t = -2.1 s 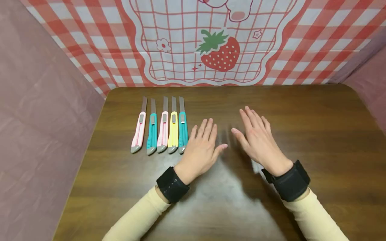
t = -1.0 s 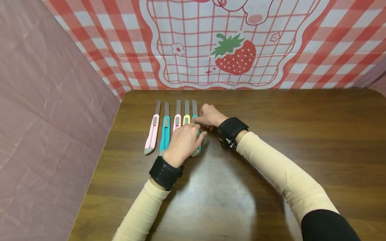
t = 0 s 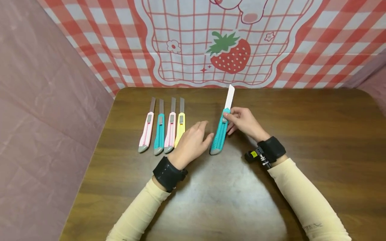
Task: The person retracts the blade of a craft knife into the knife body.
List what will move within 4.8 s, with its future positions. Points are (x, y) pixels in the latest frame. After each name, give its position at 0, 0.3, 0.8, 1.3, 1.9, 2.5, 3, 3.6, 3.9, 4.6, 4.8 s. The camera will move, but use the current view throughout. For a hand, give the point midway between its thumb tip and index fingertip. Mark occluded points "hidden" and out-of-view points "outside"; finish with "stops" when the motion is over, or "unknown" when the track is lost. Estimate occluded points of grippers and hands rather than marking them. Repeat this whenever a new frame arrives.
teal craft knife: (222, 130) (239, 130) (249, 133) (245, 132) (244, 133) (243, 133) (243, 132) stops
left hand: (214, 128) (229, 137) (242, 151) (239, 149) (240, 151) (238, 149) (239, 149) (238, 147) stops
right hand: (228, 118) (245, 115) (252, 115) (249, 115) (248, 117) (247, 118) (248, 117) (248, 117) (249, 115) (248, 119) (248, 120)

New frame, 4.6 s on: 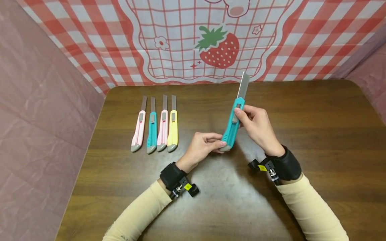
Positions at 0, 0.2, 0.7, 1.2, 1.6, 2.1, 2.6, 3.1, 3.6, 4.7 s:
right hand: (237, 114) (237, 115) (237, 112) (236, 113) (236, 114) (234, 114) (233, 115) (232, 116) (231, 117) (231, 120)

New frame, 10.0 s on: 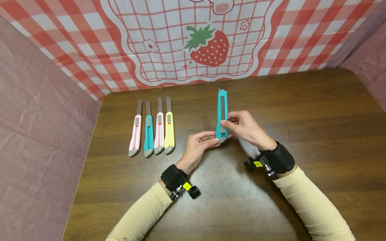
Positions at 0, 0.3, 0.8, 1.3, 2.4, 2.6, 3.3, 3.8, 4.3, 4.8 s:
teal craft knife: (223, 116) (222, 115) (222, 114) (222, 115) (258, 113) (260, 115) (262, 116) (270, 115) stops
left hand: (221, 136) (220, 136) (220, 135) (221, 136) (222, 135) (221, 135) (221, 135) (213, 129) (177, 125) (177, 129)
right hand: (224, 124) (223, 125) (223, 123) (227, 118) (263, 113) (266, 113) (269, 114) (270, 106) (269, 103) (270, 102)

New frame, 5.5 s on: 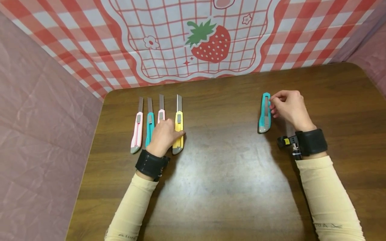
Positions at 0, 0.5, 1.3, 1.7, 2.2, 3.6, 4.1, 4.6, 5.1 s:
yellow craft knife: (179, 130) (180, 129) (210, 126) (218, 125) (222, 130) (229, 119) stops
left hand: (184, 133) (186, 133) (215, 128) (220, 129) (225, 133) (226, 138) stops
right hand: (273, 99) (274, 99) (260, 101) (238, 111) (227, 116) (235, 103) stops

